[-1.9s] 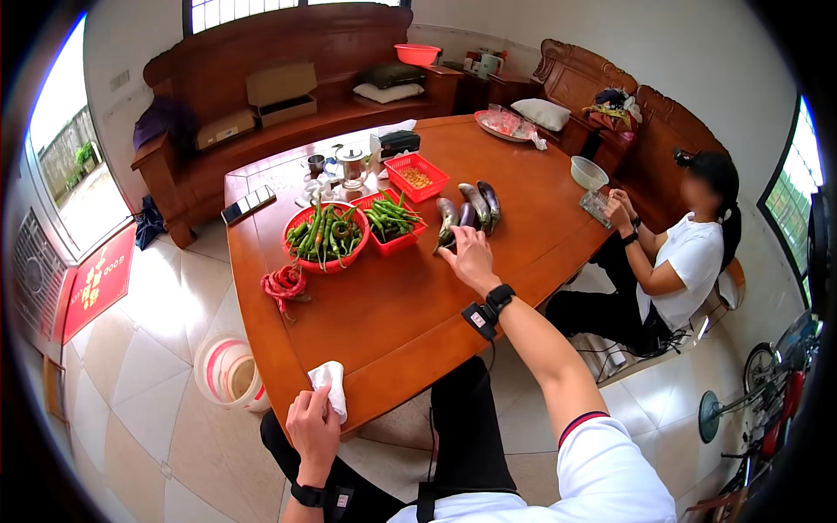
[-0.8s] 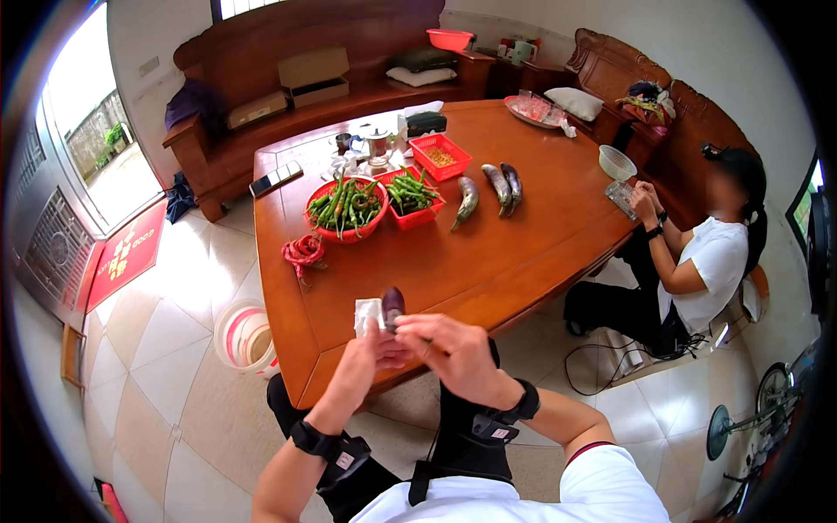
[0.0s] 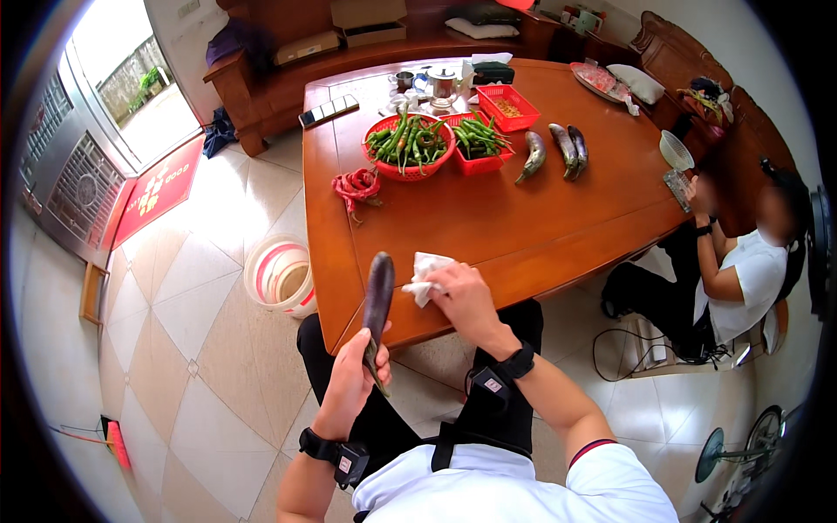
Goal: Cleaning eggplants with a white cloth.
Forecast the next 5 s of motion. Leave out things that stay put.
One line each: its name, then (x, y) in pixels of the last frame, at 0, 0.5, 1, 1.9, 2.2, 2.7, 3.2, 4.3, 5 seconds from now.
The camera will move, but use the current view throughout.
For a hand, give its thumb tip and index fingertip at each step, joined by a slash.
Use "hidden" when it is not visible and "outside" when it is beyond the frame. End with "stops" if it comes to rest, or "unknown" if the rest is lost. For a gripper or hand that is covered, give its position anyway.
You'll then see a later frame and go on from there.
white cloth: (428, 276) (410, 309) (403, 305) (436, 275) (413, 308) (454, 278) (446, 280) (431, 292) (444, 273)
dark purple eggplant: (378, 305) (405, 334) (404, 347) (415, 325) (409, 351) (414, 320) (423, 321) (428, 332) (433, 324)
left hand: (362, 326)/(388, 323) (389, 343)/(409, 358) (393, 344)/(408, 363) (407, 347)/(416, 357) (411, 351)/(419, 358) (397, 341)/(421, 340) (421, 359)/(420, 359) (422, 364)/(419, 358) (422, 365)/(415, 350)
right hand: (426, 293)/(424, 275) (417, 328)/(401, 314) (408, 322)/(397, 308) (438, 273)/(438, 266) (415, 326)/(411, 311) (457, 274)/(457, 264) (446, 274)/(447, 267) (430, 293)/(430, 285) (439, 268)/(443, 268)

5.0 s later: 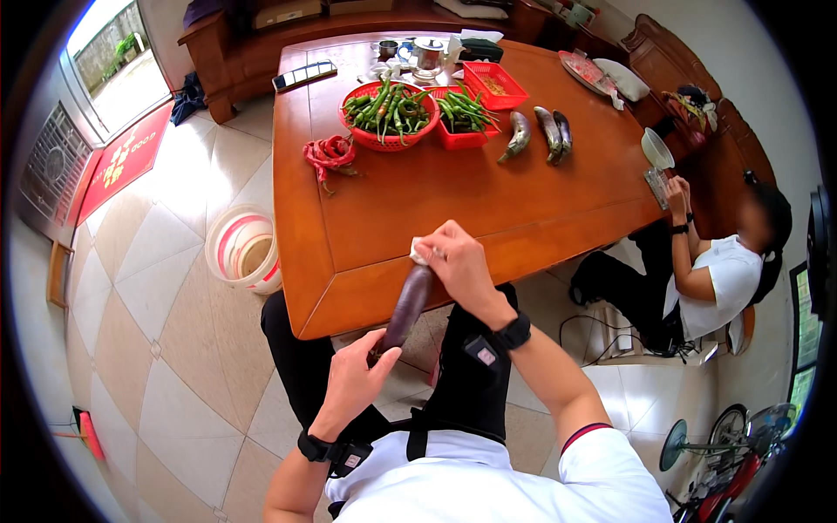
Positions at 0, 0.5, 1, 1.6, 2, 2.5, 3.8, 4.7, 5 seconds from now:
white cloth: (421, 250) (392, 238) (392, 238) (384, 267) (393, 258) (400, 273) (381, 253) (415, 272) (365, 254)
dark purple eggplant: (408, 305) (387, 313) (476, 246) (441, 257) (410, 285) (424, 295) (413, 279) (432, 290) (420, 279)
left hand: (396, 348)/(388, 331) (357, 336)/(378, 340) (377, 265)/(378, 245) (386, 274)/(382, 261) (376, 268)/(379, 260) (398, 284)/(402, 268) (370, 260)/(377, 236) (403, 285)/(412, 257) (356, 252)/(364, 232)
right hand: (417, 244)/(420, 245) (402, 293)/(398, 250) (489, 259)/(483, 244) (461, 267)/(453, 256) (428, 293)/(427, 277) (425, 297)/(426, 278) (439, 288)/(439, 284) (451, 285)/(435, 291) (455, 282)/(436, 291)

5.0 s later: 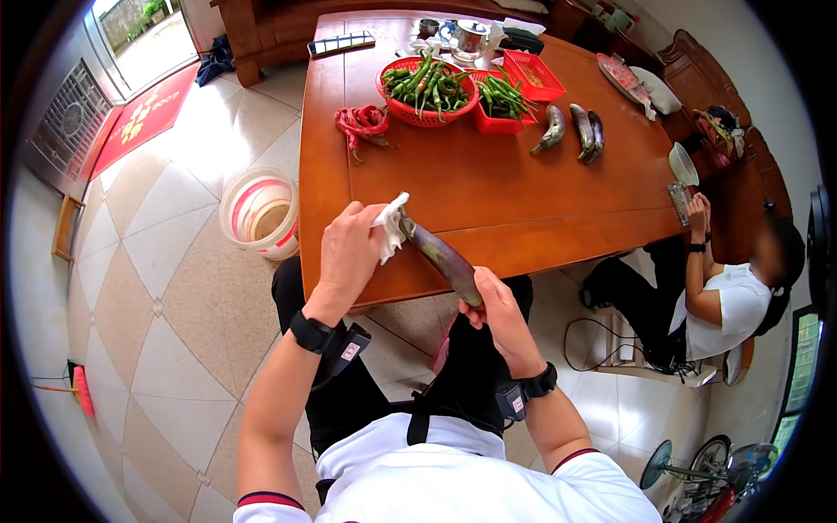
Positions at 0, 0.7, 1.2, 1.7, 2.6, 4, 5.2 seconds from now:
white cloth: (391, 226) (400, 231) (451, 266) (411, 231) (427, 273) (389, 267) (384, 285)
dark purple eggplant: (443, 259) (439, 263) (437, 242) (452, 266) (450, 221) (438, 77) (438, 75)
deep purple eggplant: (596, 131) (596, 131) (596, 131) (596, 131) (596, 131) (596, 131) (578, 131)
left hand: (382, 223)/(392, 204) (391, 223)/(398, 207) (433, 283)/(455, 254) (395, 242)/(412, 213) (424, 219)/(444, 208) (385, 224)/(399, 219) (383, 242)/(396, 239)
right hand: (479, 266)/(458, 273) (459, 283)/(465, 264) (458, 279)/(461, 262) (470, 274)/(455, 281) (459, 221)/(464, 200) (447, 104)/(465, 101) (557, 150)/(575, 129)

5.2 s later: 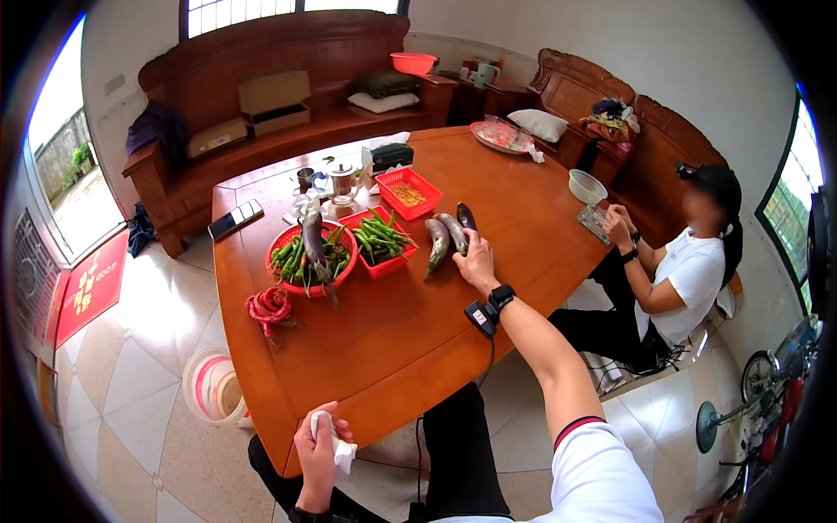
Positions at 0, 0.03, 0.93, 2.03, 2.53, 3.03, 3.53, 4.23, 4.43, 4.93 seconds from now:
white cloth: (336, 445) (337, 445) (348, 444) (354, 431) (321, 443) (282, 437) (332, 409) (308, 395) (297, 393) (313, 402)
green-purple eggplant: (438, 243) (438, 243) (443, 258) (333, 381) (333, 381) (335, 405) (352, 422) (340, 419) stops
pale green-purple eggplant: (454, 231) (454, 231) (450, 244) (345, 352) stops
deep purple eggplant: (467, 222) (466, 222) (471, 235) (359, 339) stops
left hand: (321, 410)/(333, 402) (322, 410)/(333, 402) (337, 411)/(349, 401) (322, 410)/(343, 386) (291, 420)/(319, 422) (269, 431)/(264, 417) (339, 425)/(344, 408) (307, 409)/(313, 396) (297, 408)/(300, 394) (305, 397)/(308, 384)
right hand: (455, 249)/(464, 221) (451, 250)/(463, 223) (450, 273)/(469, 232) (363, 449)/(357, 408) (371, 423)/(373, 407) (367, 424)/(363, 391) (374, 427)/(373, 410) (376, 426)/(366, 409) stops

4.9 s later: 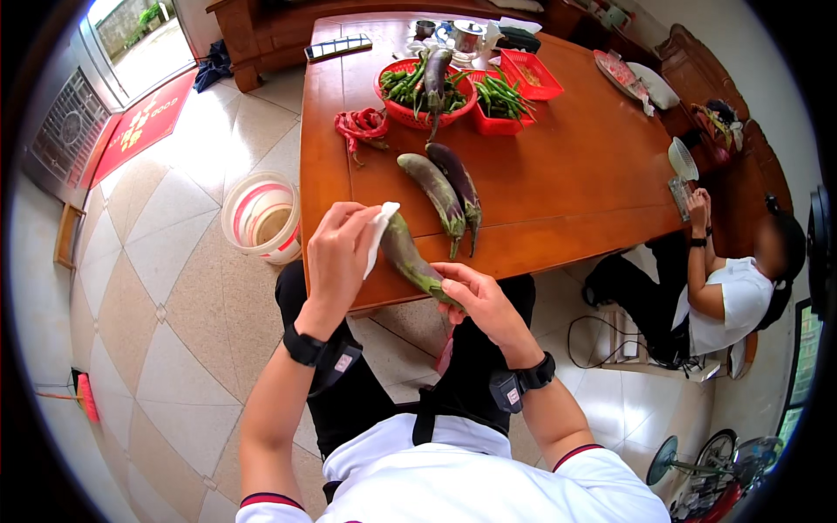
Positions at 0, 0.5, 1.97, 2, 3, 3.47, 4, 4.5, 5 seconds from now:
white cloth: (379, 231) (378, 205) (408, 246) (403, 239) (362, 255) (407, 253) (398, 257) (390, 284) (322, 289)
green-purple eggplant: (407, 256) (405, 256) (432, 279) (428, 276) (398, 245) (376, 228) (376, 228) (376, 228) (399, 258)
left hand: (374, 223)/(382, 210) (377, 218)/(387, 207) (414, 268)/(424, 251) (406, 257)/(415, 242) (353, 225)/(351, 212) (406, 269)/(409, 262) (381, 268)/(384, 250) (388, 274)/(381, 246) (315, 269)/(307, 252)
right hand: (441, 277)/(427, 266) (441, 283)/(429, 266) (458, 282)/(444, 286) (459, 282)/(444, 286) (427, 269)/(418, 262) (411, 288)/(415, 250) (400, 242)/(403, 228) (399, 256)/(390, 245) (413, 227)/(389, 212)

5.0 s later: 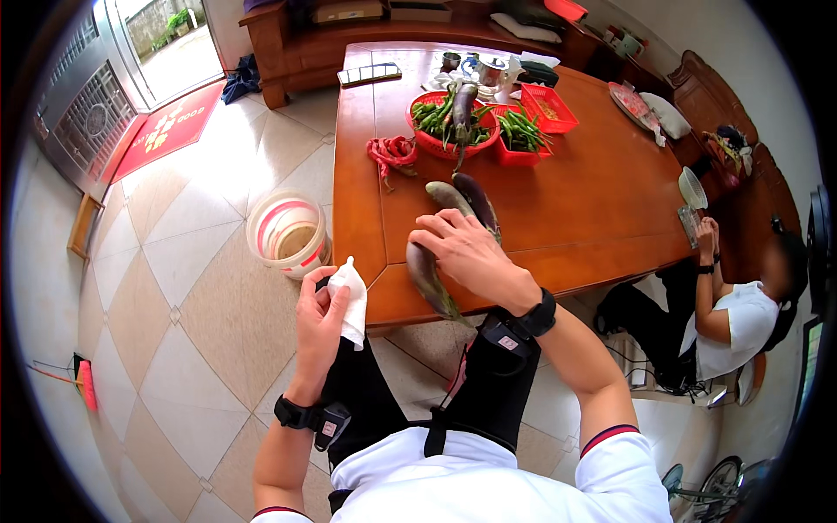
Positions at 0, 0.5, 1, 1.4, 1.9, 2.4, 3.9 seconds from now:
white cloth: (349, 302) (353, 294) (408, 251) (420, 268) (354, 255) (363, 257) (405, 257)
green-purple eggplant: (425, 277) (409, 274) (426, 284) (425, 290) (422, 276) (426, 272) (431, 301)
left hand: (344, 283)/(337, 267) (340, 272)/(345, 262) (400, 267)/(400, 260) (413, 278)/(414, 272) (352, 249)/(353, 245) (360, 243)/(360, 239) (412, 272)/(408, 270)
right hand: (438, 250)/(416, 235) (429, 281)/(428, 251) (431, 305)/(438, 265) (428, 307)/(435, 266) (439, 295)/(446, 258) (447, 288)/(457, 261) (458, 288)/(451, 303)

